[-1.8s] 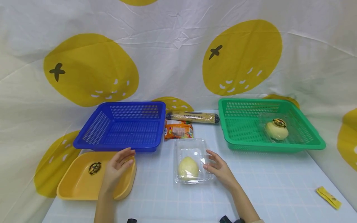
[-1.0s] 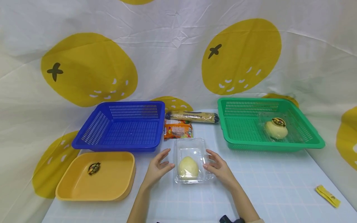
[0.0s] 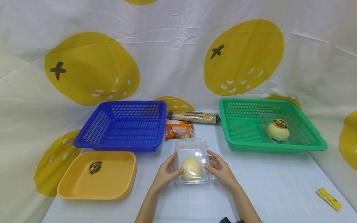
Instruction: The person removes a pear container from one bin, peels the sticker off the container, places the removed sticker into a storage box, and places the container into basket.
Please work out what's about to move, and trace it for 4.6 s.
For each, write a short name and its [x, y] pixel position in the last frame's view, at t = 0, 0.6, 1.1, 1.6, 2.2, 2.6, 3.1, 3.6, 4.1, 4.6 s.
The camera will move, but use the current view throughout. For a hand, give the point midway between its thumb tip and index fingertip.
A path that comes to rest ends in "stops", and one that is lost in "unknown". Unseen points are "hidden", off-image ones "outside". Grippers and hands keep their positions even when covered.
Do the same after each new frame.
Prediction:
clear plastic container with pear: [193, 162] [193, 163] [193, 163] [191, 157] [183, 140] [175, 128] [165, 121] [154, 116] [143, 116] [133, 118]
left hand: [179, 162] [179, 164] [178, 169] [176, 163] [164, 146] [155, 134] [144, 125] [134, 120] [122, 119] [112, 121]
right hand: [206, 160] [208, 164] [209, 168] [209, 164] [200, 147] [191, 135] [180, 126] [168, 121] [156, 120] [145, 122]

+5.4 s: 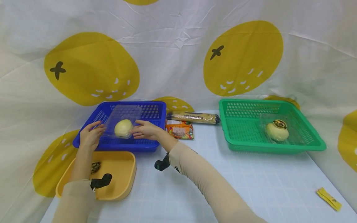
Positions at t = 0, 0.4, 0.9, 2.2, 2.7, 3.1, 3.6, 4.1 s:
clear plastic container with pear: [122, 122] [118, 122] [117, 124] [115, 127] stops
left hand: [99, 125] [95, 125] [96, 126] [99, 123] [100, 122] [98, 119] [124, 113] [147, 114]
right hand: [131, 126] [128, 125] [125, 129] [120, 135] [126, 126] [146, 120] [180, 123] [236, 122]

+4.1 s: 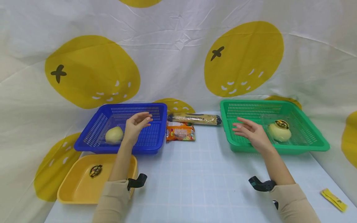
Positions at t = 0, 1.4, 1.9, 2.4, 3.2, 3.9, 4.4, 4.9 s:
clear plastic container with pear: [281, 129] [281, 129] [280, 130] [272, 129] [258, 129] [259, 128] [260, 125] [263, 124]
black and gold oval sticker: [282, 124] [282, 124] [281, 124] [272, 124] [258, 123] [258, 122] [260, 117] [263, 116]
left hand: [148, 116] [227, 121] [243, 122] [252, 124] [255, 125] stops
right hand: [238, 122] [300, 121] [300, 121] unknown

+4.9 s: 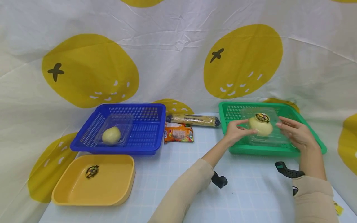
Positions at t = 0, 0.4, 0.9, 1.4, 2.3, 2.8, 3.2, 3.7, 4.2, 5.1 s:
clear plastic container with pear: [262, 126] [263, 124] [257, 129] [247, 135] [226, 146] [212, 151] [202, 158] [194, 163] [191, 165] [191, 165]
black and gold oval sticker: [262, 118] [263, 114] [257, 118] [247, 125] [224, 136] [210, 142] [201, 148] [193, 153] [189, 156] [190, 157]
left hand: [255, 126] [254, 123] [243, 128] [231, 136] [208, 147] [194, 153] [186, 159] [180, 164] [177, 166] [186, 152]

